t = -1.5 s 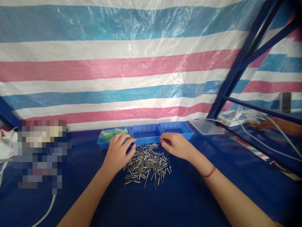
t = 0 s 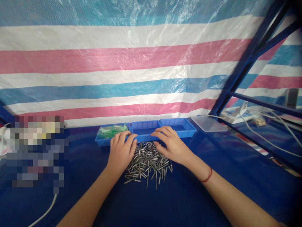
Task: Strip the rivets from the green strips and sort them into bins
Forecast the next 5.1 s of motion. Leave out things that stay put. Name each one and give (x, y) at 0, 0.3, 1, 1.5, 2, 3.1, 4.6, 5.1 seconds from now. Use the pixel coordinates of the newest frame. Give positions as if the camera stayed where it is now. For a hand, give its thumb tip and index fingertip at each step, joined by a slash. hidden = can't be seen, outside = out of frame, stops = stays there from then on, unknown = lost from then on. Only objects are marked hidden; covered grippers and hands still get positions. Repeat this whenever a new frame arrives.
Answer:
silver rivet: hidden hidden hidden hidden hidden (143, 144) (145, 143) (155, 133)
left hand: (135, 142)/(137, 137) (127, 139)/(131, 135) (127, 141)/(131, 137) (130, 143)/(132, 137) (127, 137)/(125, 141) (139, 147)/(142, 143) (141, 147)/(142, 141) (139, 160)/(144, 159)
right hand: (156, 144)/(151, 138) (161, 136)/(152, 134) (162, 138)/(152, 137) (165, 138)/(166, 132) (165, 137)/(166, 131) (148, 150)/(145, 150) (151, 144)/(148, 147) (158, 135)/(156, 135)

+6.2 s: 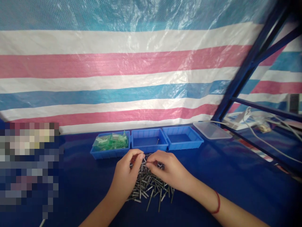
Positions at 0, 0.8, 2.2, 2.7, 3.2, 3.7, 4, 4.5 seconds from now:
left hand: (142, 156)/(143, 156) (148, 161)/(150, 161) (156, 181)/(157, 181) (155, 182)/(157, 183) (145, 160)/(148, 163) (147, 160)/(150, 160) (149, 163)/(151, 165) (143, 161)/(144, 157)
right hand: (148, 165)/(149, 169) (150, 158)/(147, 157) (156, 152)/(154, 154) (155, 155)/(152, 158) (150, 160)/(150, 164) (152, 157)/(150, 161) (151, 159)/(149, 161) (152, 157)/(147, 161)

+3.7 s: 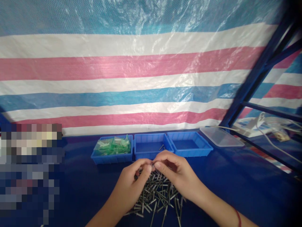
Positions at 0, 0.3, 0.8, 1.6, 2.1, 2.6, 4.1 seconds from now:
left hand: (151, 168)/(153, 167) (153, 171)/(154, 174) (146, 168)/(147, 164) (162, 197)/(162, 196) (150, 173)/(151, 177) (148, 167)/(146, 161) (161, 195)/(164, 193)
right hand: (156, 165)/(154, 169) (154, 167)/(153, 169) (156, 165)/(151, 169) (161, 159)/(157, 161) (154, 168)/(153, 175) (154, 169)/(150, 173) (160, 160)/(156, 154)

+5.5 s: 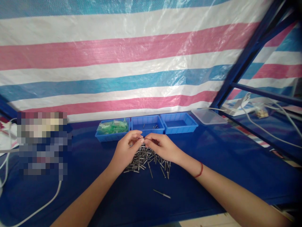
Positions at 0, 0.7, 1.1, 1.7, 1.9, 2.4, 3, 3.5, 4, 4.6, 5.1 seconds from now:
silver rivet: (143, 139) (145, 138) (145, 132) hidden hidden hidden hidden hidden hidden hidden hidden
silver rivet: (162, 194) (162, 194) (162, 194) (165, 183) (149, 151) hidden hidden hidden hidden hidden hidden
silver rivet: hidden hidden hidden hidden hidden hidden hidden (157, 155) (145, 139) (145, 138) (151, 122)
left hand: (143, 140)/(142, 135) (143, 140)/(142, 132) (144, 141)/(143, 132) (164, 180)/(162, 180) (149, 152)/(149, 152) (167, 180)/(168, 176) (163, 172)/(160, 172) (156, 157)/(157, 158) (142, 141)/(143, 139) (144, 142)/(144, 142) (146, 145)/(147, 141)
right hand: (146, 141)/(145, 147) (145, 141)/(147, 142) (149, 131)/(151, 133) (155, 130)/(153, 126) (154, 132)/(151, 128) (154, 133)/(150, 130) (152, 135)/(149, 132) (155, 132)/(152, 133) (146, 139)/(148, 142) (148, 138)/(145, 139) (153, 127)/(151, 127)

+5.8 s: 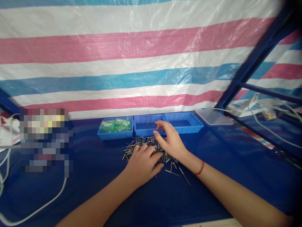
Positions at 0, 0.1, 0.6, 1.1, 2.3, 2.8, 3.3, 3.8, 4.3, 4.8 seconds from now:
silver rivet: hidden hidden hidden hidden (147, 141) (149, 137) (149, 139) (149, 132) hidden hidden
left hand: (162, 165)/(162, 156) (161, 163)/(160, 157) (159, 159)/(160, 159) (159, 160)/(157, 160) (145, 138)/(148, 135) (147, 139)/(148, 139) (149, 142)/(151, 141) (147, 140)/(148, 139) (173, 176)/(178, 171) (166, 168)/(164, 170)
right hand: (156, 132)/(155, 124) (156, 133)/(155, 125) (155, 135)/(153, 126) (156, 134)/(153, 130) (148, 146)/(150, 146) (150, 139)/(150, 140) (151, 140)/(149, 140) (154, 133)/(150, 133) (155, 132)/(153, 123) (154, 134)/(152, 128)

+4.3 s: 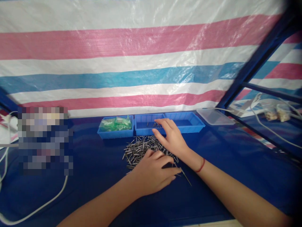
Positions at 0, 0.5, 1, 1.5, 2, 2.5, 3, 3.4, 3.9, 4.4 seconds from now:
silver rivet: hidden hidden hidden (146, 136) (148, 137) (149, 137) (150, 137) (156, 121) hidden hidden
left hand: (174, 176)/(179, 171) (166, 167)/(165, 169) (159, 156)/(167, 152) (142, 138)/(145, 129) (147, 139)/(143, 128) (147, 139)/(143, 128) (146, 139)/(148, 138) (148, 142)/(150, 137) (158, 160)/(159, 162) (155, 150)/(155, 150)
right hand: (155, 131)/(154, 122) (155, 133)/(153, 127) (156, 132)/(154, 126) (153, 138)/(151, 139) (152, 139)/(150, 141) (150, 139)/(148, 141) (151, 139)/(151, 140) (156, 126)/(157, 124) (158, 131)/(157, 120) (157, 133)/(154, 129)

